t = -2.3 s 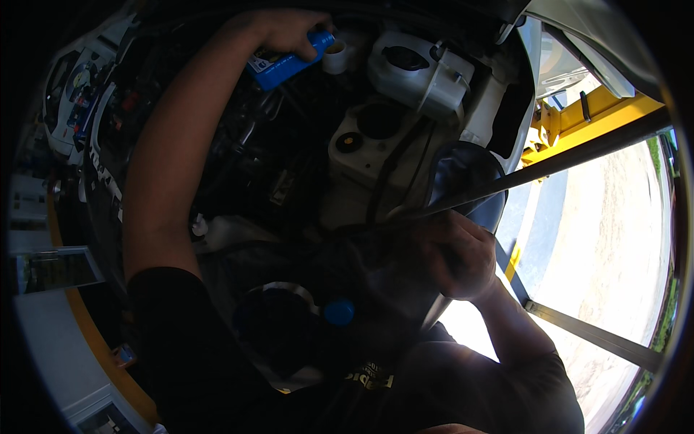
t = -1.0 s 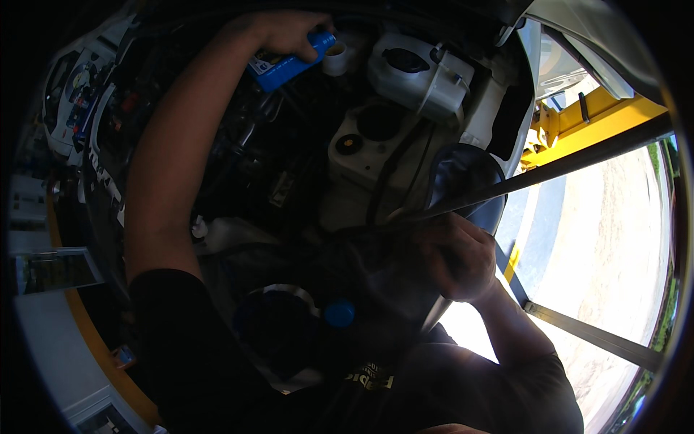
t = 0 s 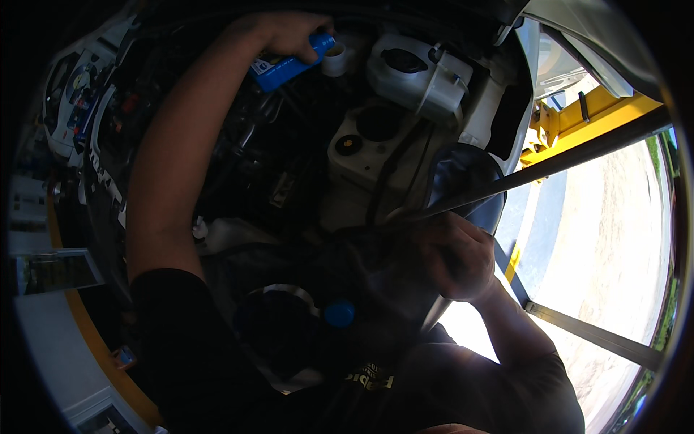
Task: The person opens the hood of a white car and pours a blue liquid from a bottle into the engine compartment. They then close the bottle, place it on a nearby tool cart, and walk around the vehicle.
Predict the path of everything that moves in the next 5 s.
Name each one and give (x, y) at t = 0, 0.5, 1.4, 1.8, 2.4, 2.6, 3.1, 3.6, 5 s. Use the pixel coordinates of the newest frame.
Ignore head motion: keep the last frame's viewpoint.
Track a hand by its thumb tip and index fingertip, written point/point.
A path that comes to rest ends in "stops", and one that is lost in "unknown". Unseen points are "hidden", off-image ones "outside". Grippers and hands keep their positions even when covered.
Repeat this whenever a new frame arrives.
blue plastic fluid bottle: (292, 63) (291, 63) (291, 63) (292, 64) (291, 62) (291, 64) (303, 63) (277, 54) (244, 160)
left hand: (308, 60)/(326, 28) (308, 60)/(326, 27) (307, 60)/(326, 28) (308, 60)/(327, 27) (312, 61)/(330, 27) (309, 58)/(326, 25) (316, 60)/(310, 21) (286, 43)/outside (266, 149)/(198, 128)
right hand: (432, 245)/(421, 238) (433, 245)/(421, 238) (433, 246)/(421, 238) (433, 245)/(422, 238) (432, 244)/(421, 238) (433, 245)/(421, 238) (433, 244)/(421, 238) (426, 237)/(419, 227) (288, 197)/(266, 147)

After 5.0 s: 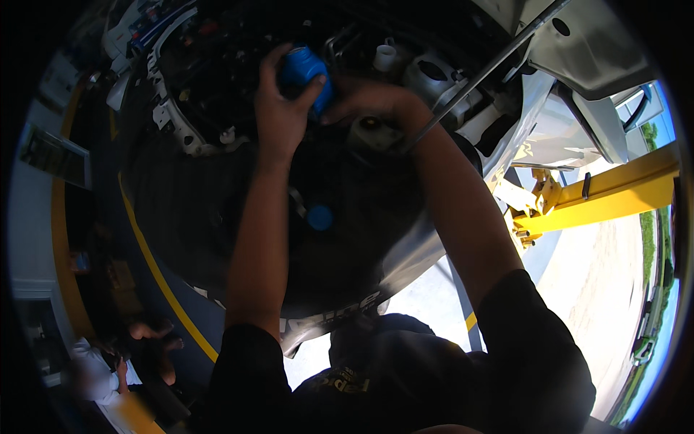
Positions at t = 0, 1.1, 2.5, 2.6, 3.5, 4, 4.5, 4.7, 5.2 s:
blue plastic fluid bottle: (308, 79) (305, 63) (348, 59) (349, 59) (347, 60) stops
left hand: (326, 78)/(290, 47) (327, 78)/(285, 43) (360, 76)/(338, 37) (360, 77)/(337, 38) (356, 77)/(336, 39) (354, 78)/(335, 42) stops
right hand: (322, 120)/(315, 91) (331, 151)/(323, 122) (333, 156)/(329, 134) (333, 157)/(328, 134) (330, 161)/(322, 139) stops

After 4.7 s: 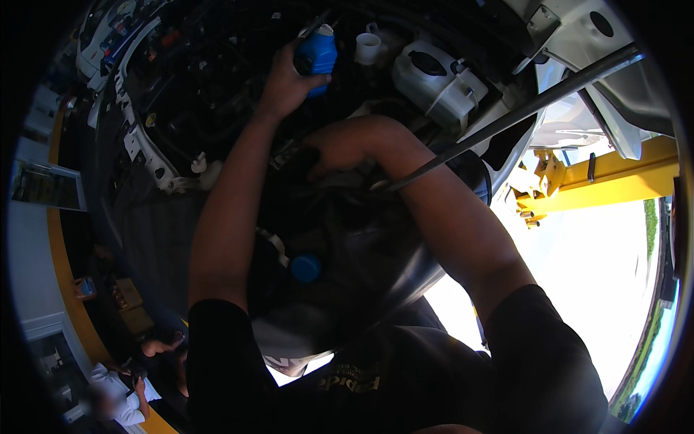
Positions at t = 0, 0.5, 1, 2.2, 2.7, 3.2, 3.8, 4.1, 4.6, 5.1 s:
blue plastic fluid bottle: (317, 59) (320, 60) (323, 58) hidden (326, 62) (325, 64) (320, 58) (323, 54) (328, 47) (324, 41)
right hand: (311, 185)/(304, 153) (310, 185)/(301, 152) (312, 184)/(301, 150) (316, 182)/(308, 154) (317, 180)/(308, 155) (314, 185)/(304, 157) (311, 180)/(301, 150) (306, 179)/(293, 158) (299, 175)/(298, 164) (298, 167)/(291, 156)

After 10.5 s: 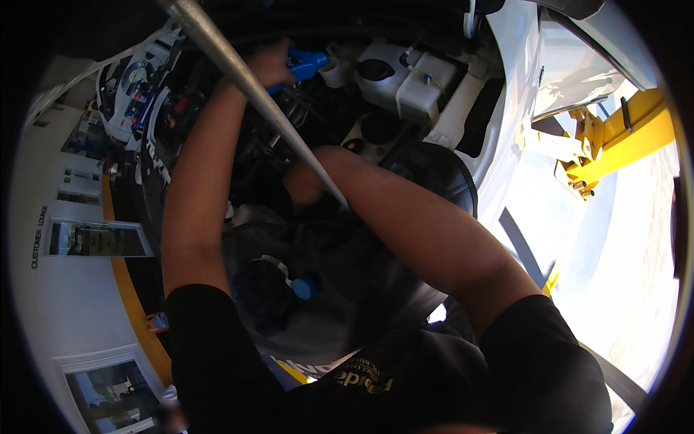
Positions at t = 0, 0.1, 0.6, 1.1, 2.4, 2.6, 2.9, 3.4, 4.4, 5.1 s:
blue plastic fluid bottle: (298, 67) (298, 66) (300, 64) (301, 64) (297, 61) (298, 70) (300, 84) (325, 131) (408, 311) (406, 337)
round blue bottle cap: (304, 288) (304, 288) (304, 288) (304, 288) (304, 288) (304, 288) (304, 288) (304, 288) (358, 341) hidden
left hand: (287, 80)/(289, 45) (287, 80)/(287, 45) (290, 76)/(288, 43) (298, 71)/(290, 45) (303, 64)/(288, 59) (301, 71)/(286, 52) (304, 88)/(277, 61) (235, 94)/(194, 95) (386, 343)/(373, 320) (386, 313)/(369, 310)
right hand: (301, 199)/(300, 193) (301, 201)/(300, 195) (300, 203)/(297, 198) (300, 203)/(298, 200) (296, 203)/(297, 199) (296, 203)/(296, 196) (297, 200)/(301, 187) (271, 123)/(274, 87) (407, 330)/(413, 295) (424, 344)/(425, 325)

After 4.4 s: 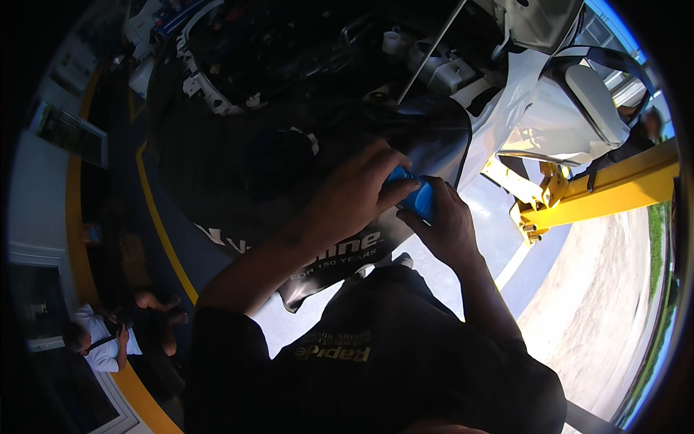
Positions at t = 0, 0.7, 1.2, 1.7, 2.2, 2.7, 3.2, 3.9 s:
blue plastic fluid bottle: (413, 195) (410, 213) (479, 280) (333, 324) (143, 325) (88, 203) (97, 123) (164, 24)
left hand: (412, 189)/(405, 169) (412, 170)/(386, 181) (500, 251)/(492, 242) (301, 308)/(299, 298) (121, 325)/(118, 304) (79, 188)/(82, 180) (91, 110)/(97, 103) (146, 27)/(148, 28)
right hand: (406, 215)/(421, 180) (419, 231)/(431, 201) (478, 300)/(476, 259) (341, 336)/(332, 309) (156, 338)/(154, 299) (90, 215)/(98, 191) (98, 121)/(108, 117) (165, 22)/(167, 24)

